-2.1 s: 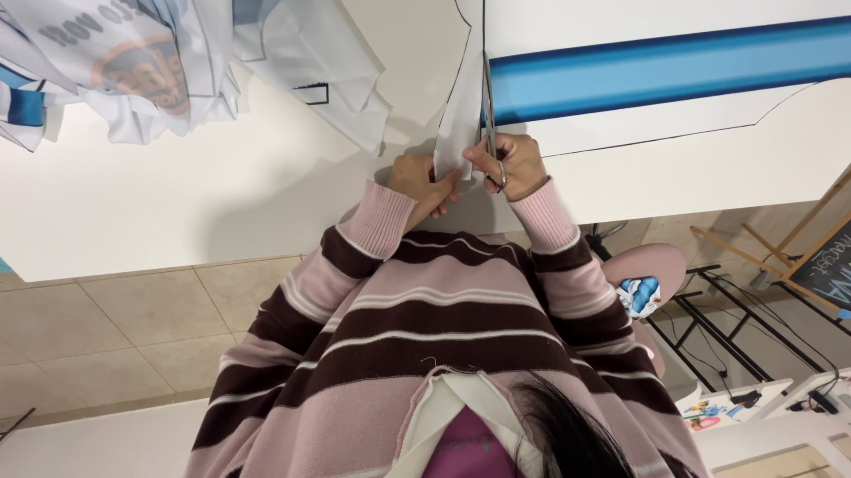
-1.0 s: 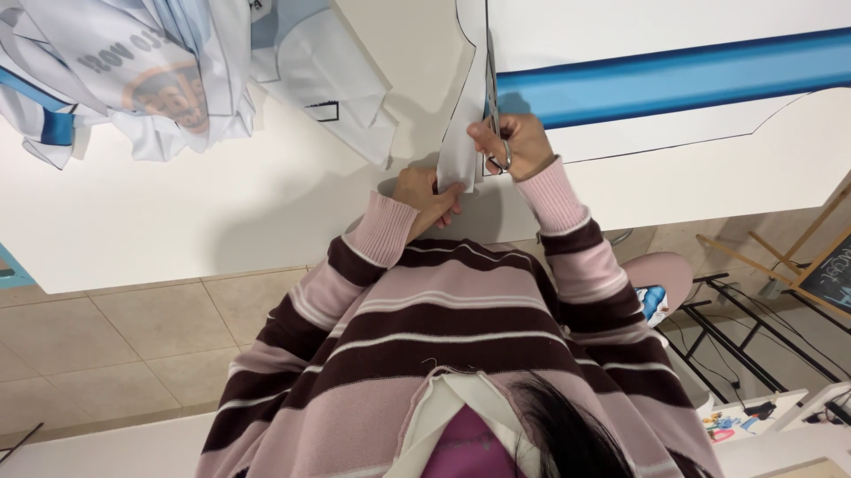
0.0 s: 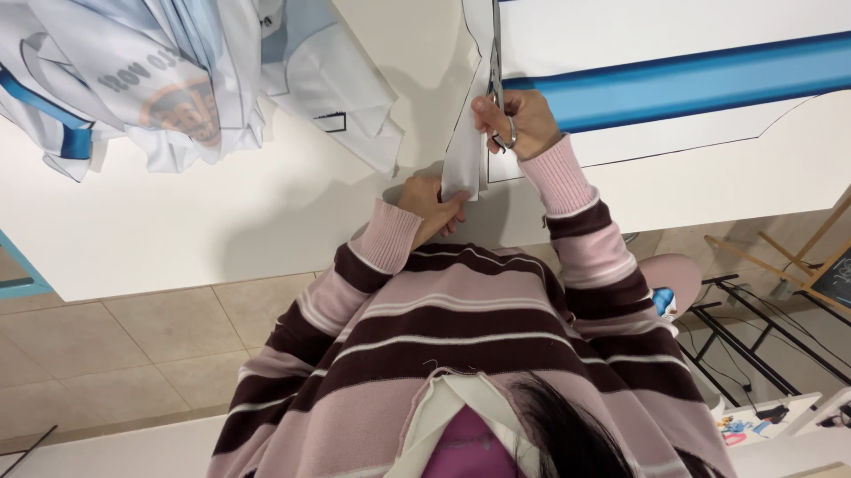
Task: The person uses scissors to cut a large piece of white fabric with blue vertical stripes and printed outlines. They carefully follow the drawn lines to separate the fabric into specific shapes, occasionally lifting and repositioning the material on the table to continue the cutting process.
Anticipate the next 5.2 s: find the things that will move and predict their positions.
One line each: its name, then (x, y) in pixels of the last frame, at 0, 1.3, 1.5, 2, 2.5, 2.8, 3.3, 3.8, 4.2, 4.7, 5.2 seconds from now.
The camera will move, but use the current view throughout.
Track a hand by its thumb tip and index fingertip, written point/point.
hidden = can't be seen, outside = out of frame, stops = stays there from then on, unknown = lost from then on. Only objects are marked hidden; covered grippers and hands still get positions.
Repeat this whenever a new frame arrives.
metal scissors: (499, 88) (509, 71) (511, 56) (515, 48) (608, 98) (733, 101) (682, 190) (725, 90) (692, 91) (489, 197) (469, 176)
blue and white striped fabric panel: (665, 77) (665, 77) (665, 77) (665, 77) (665, 77) (665, 49) (647, 99) (637, 79) (647, 79) stops
white fabric offcut strip: (465, 139) (472, 134) (474, 133) (476, 130) (425, 101) (437, 34) (429, 106) (424, 120) (424, 120) (437, 88) (441, 103)
left hand: (467, 194)/(456, 215) (470, 195)/(460, 215) (471, 197)/(460, 217) (473, 197)/(463, 215) (393, 180)/(377, 167) (430, 112)/(444, 62) (433, 170)/(438, 138) (403, 5)/outside (421, 44)/outside (439, 154)/(451, 114) (430, 156)/(442, 140)
right hand: (475, 99)/(483, 128) (482, 79)/(501, 114) (484, 65)/(494, 101) (487, 58)/(500, 91) (577, 95)/(593, 81) (690, 100)/(762, 76) (659, 174)/(678, 168) (696, 106)/(736, 83) (674, 93)/(700, 73) (481, 216)/(486, 214) (458, 195)/(460, 200)

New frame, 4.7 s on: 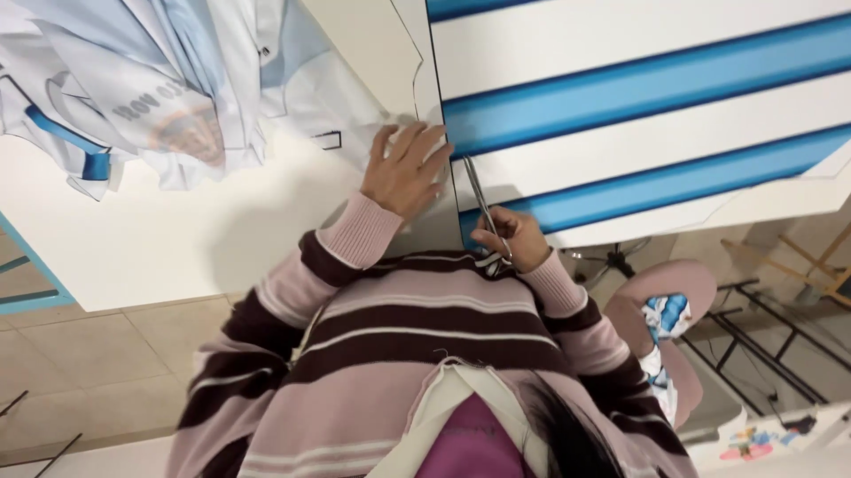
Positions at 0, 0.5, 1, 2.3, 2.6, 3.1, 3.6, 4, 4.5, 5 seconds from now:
metal scissors: (485, 215) (465, 195) (459, 177) (463, 157) (461, 139) (462, 136) (462, 109) (464, 111) (462, 85) (466, 87)
white fabric offcut strip: (429, 113) (431, 126) (428, 119) (430, 110) (434, 104) (432, 101) (440, 92) (436, 91) (440, 78) (441, 79)
left hand: (434, 174)/(444, 137) (424, 176)/(433, 161) (424, 178)/(432, 157) (424, 176)/(427, 157) (424, 176)/(428, 158) (423, 174)/(428, 157) (421, 175)/(426, 161) stops
right hand: (477, 233)/(482, 232) (454, 213)/(457, 218) (437, 194)/(450, 201) (439, 174)/(452, 184) (441, 155)/(448, 170) (440, 156)/(455, 171) (439, 128)/(450, 146) (440, 134)/(461, 151) (438, 103)/(453, 129) (441, 108)/(460, 130)

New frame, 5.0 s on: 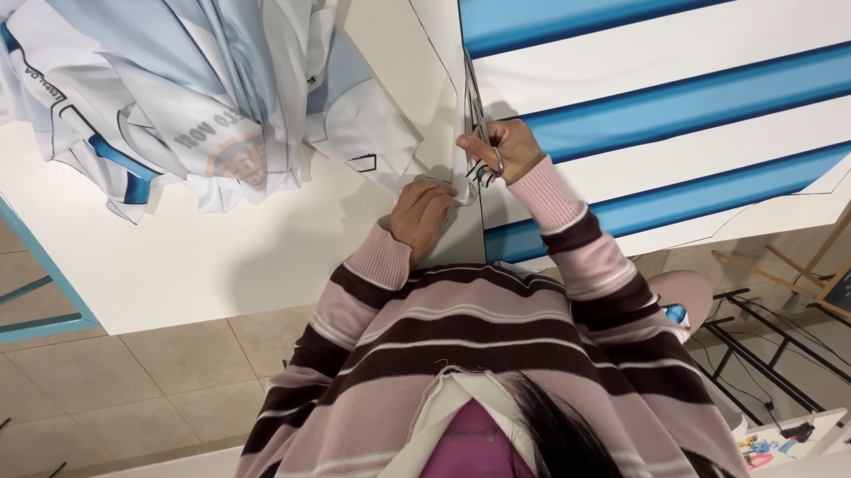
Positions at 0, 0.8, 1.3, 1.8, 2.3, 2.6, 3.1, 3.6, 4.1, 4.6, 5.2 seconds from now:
metal scissors: (480, 119) (483, 102) (481, 80) (483, 81) (483, 65) (483, 64) (480, 28) (481, 24) (480, 10) outside (503, 59)
white fabric offcut strip: (461, 119) (465, 141) (464, 134) (465, 136) (463, 127) (464, 126) (464, 115) (464, 110) (461, 105) (467, 103) outside
left hand: (445, 204)/(450, 200) (448, 206)/(453, 203) (448, 207)/(452, 205) (448, 206)/(453, 204) (448, 211)/(453, 208) (450, 211)/(455, 207) (448, 211)/(455, 204) (450, 207)/(454, 202) (448, 210)/(455, 203) (454, 213)/(460, 210) (187, 51)/(154, 36)
right hand: (457, 141)/(475, 159) (461, 118)/(475, 141) (460, 94)/(471, 121) (459, 96)/(477, 121) (457, 78)/(473, 108) (457, 79)/(476, 108) (457, 43)/(474, 80) (452, 37)/(474, 70) (447, 20)/(475, 55) outside/(475, 43) (480, 79)/(493, 81)

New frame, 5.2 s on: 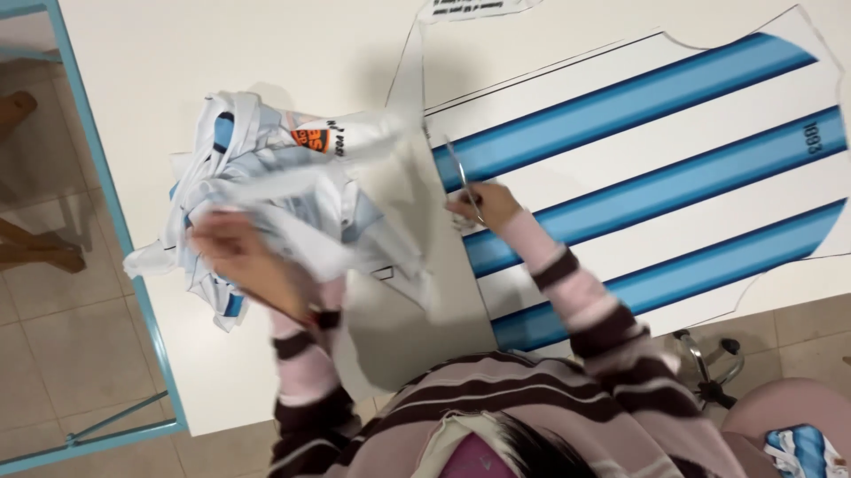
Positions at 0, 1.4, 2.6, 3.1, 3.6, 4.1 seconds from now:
metal scissors: (468, 190) (712, 22) (729, 214) (759, 213) (654, 286) (571, 315)
blue and white striped fabric panel: (652, 186) (618, 76) (617, 143) (630, 165) (642, 190) (635, 200)
white fabric offcut strip: (299, 179) (417, 176) (424, 225) (451, 260) stops
left hand: (240, 220)/(226, 216) (548, 204)/(530, 171) (444, 236)/(427, 210) (506, 284)/(517, 254) (546, 282)/(539, 275) (521, 277)/(514, 268)
right hand: (452, 206)/(467, 205) (687, 44)/(718, 0) (707, 224)/(736, 202) (739, 222)/(766, 204) (650, 277)/(643, 271) (573, 327)/(571, 335)

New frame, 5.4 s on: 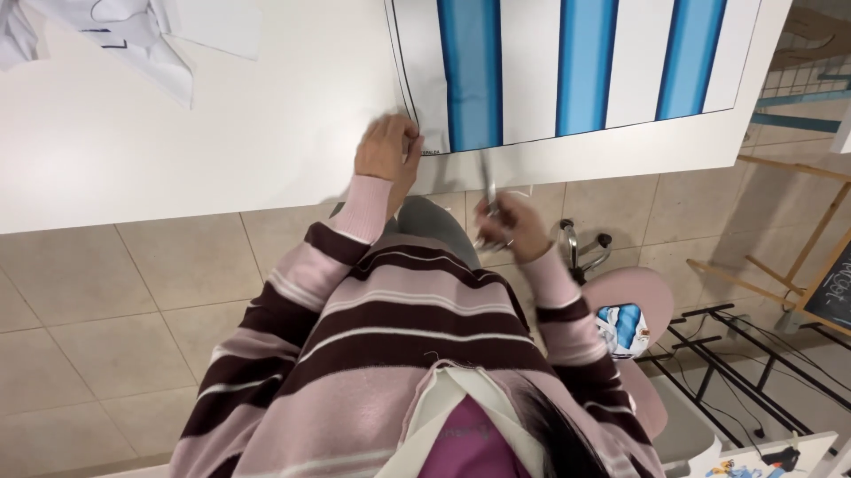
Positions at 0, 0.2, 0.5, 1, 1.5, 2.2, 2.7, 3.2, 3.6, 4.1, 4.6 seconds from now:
metal scissors: (491, 197) (452, 215) (434, 187) (428, 186) (431, 185) (433, 164) (434, 158) (430, 142) (430, 143) (435, 132) (433, 124)
blue and white striped fabric panel: (572, 66) (566, 65) (569, 64) (570, 57) (580, 34) stops
left hand: (416, 138)/(407, 132) (410, 145)/(398, 132) (408, 145)/(406, 139) (408, 143)/(411, 149) stops
right hand: (485, 212)/(485, 208) (446, 232)/(448, 229) (422, 212)/(427, 213) (412, 208)/(424, 215) (410, 211)/(429, 219) (414, 190)/(429, 201) (414, 182)/(431, 198) (410, 160)/(425, 181) (409, 162)/(428, 183) (415, 148)/(431, 173) (414, 142)/(431, 167)

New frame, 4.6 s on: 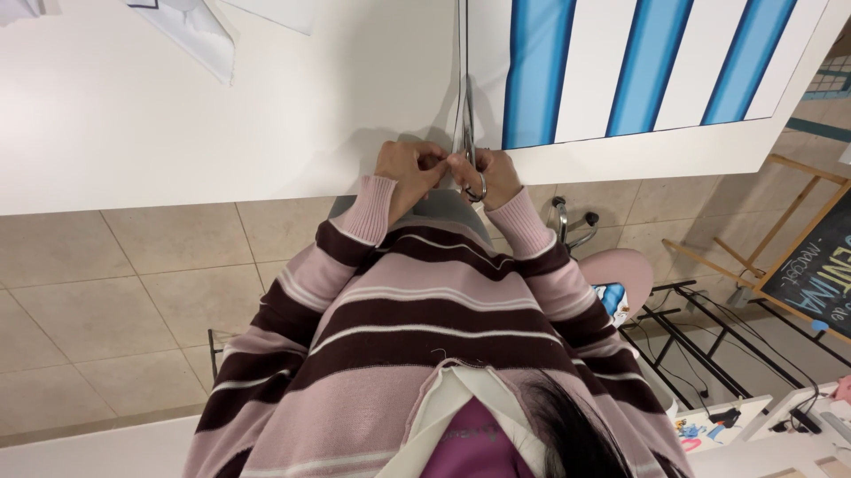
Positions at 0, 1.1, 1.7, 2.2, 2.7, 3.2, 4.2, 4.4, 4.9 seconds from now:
metal scissors: (469, 138) (475, 120) (478, 104) (480, 99) (484, 85) (488, 60) (494, 48) (496, 38) (502, 29)
left hand: (448, 162)/(444, 165) (445, 174)/(446, 172) (444, 177)/(447, 175) (446, 178)/(446, 178) (450, 180)/(448, 183) (449, 183)/(449, 183) (452, 190)/(449, 189) stops
right hand: (449, 157)/(461, 181) (455, 135)/(462, 161) (459, 118)/(464, 145) (461, 116)/(467, 140) (463, 98)/(471, 127) (466, 74)/(474, 109) (469, 60)/(480, 95) (473, 48)/(481, 90) (478, 37)/(489, 80)

